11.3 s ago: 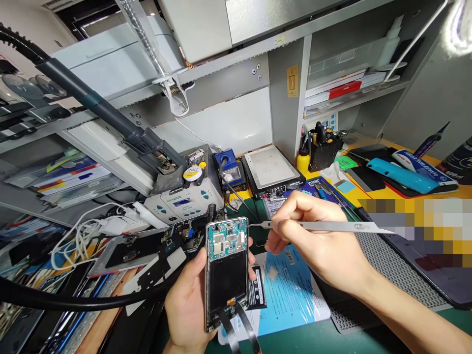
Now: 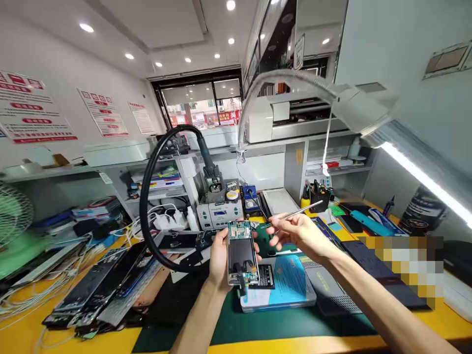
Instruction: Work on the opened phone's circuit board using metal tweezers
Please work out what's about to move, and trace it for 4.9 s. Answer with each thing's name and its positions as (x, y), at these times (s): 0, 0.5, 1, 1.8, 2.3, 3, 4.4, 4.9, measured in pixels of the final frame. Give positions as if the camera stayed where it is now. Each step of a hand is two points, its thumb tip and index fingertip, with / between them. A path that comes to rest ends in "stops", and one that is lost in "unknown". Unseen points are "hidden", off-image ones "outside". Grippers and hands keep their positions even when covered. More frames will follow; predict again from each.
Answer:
opened smartphone with exposed circuit board: (242, 252) (254, 246) stops
metal tweezers: (295, 213) (296, 226) (294, 239) (293, 248) (299, 239) (298, 237) (300, 235) (298, 232)
left hand: (231, 225)/(244, 218) (240, 219)/(253, 217) (238, 221)/(259, 229) (243, 221)/(256, 225) (243, 219)/(255, 229) (240, 220)/(256, 226) stops
right hand: (272, 217)/(268, 224) (274, 227)/(272, 228) (273, 238)/(267, 235) (272, 243)/(266, 237) (272, 237)/(267, 236) (271, 236)/(268, 238) (273, 233)/(268, 234) (273, 232)/(268, 233)

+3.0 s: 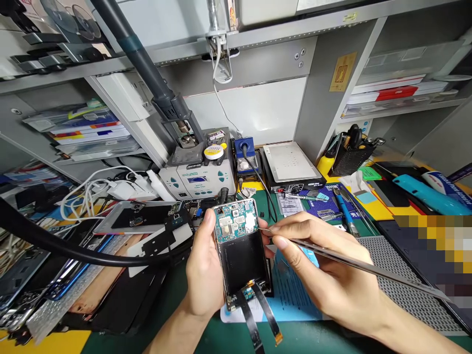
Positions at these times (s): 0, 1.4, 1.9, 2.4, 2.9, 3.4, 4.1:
opened smartphone with exposed circuit board: (242, 252) (245, 252) (244, 254) (247, 254) (251, 251) (261, 236) (255, 234)
metal tweezers: (350, 262) (355, 255) (352, 249) (341, 273) (337, 292) (394, 246) (359, 280)
left hand: (216, 206)/(249, 213) (219, 210)/(252, 214) (220, 210)/(251, 214) (218, 212)/(255, 215) (219, 214)/(263, 215) (241, 242)/(240, 193) (234, 282)/(231, 195)
right hand: (279, 242)/(273, 250) (282, 236)/(273, 241) (283, 235)/(274, 240) (285, 250)/(276, 249) (279, 264)/(272, 274) (316, 229)/(316, 234) (288, 270)/(289, 281)

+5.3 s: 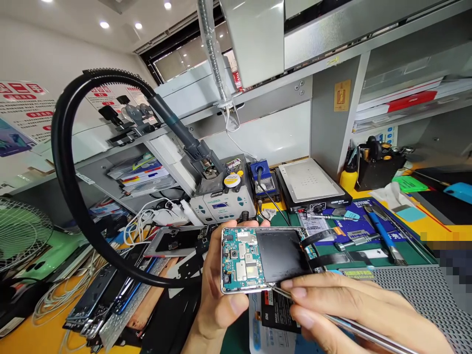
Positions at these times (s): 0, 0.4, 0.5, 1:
opened smartphone with exposed circuit board: (264, 257) (264, 259) (263, 259) (278, 263)
left hand: (239, 300)/(234, 225) (238, 307)/(231, 228) (239, 310)/(231, 228) (269, 316)/(246, 235)

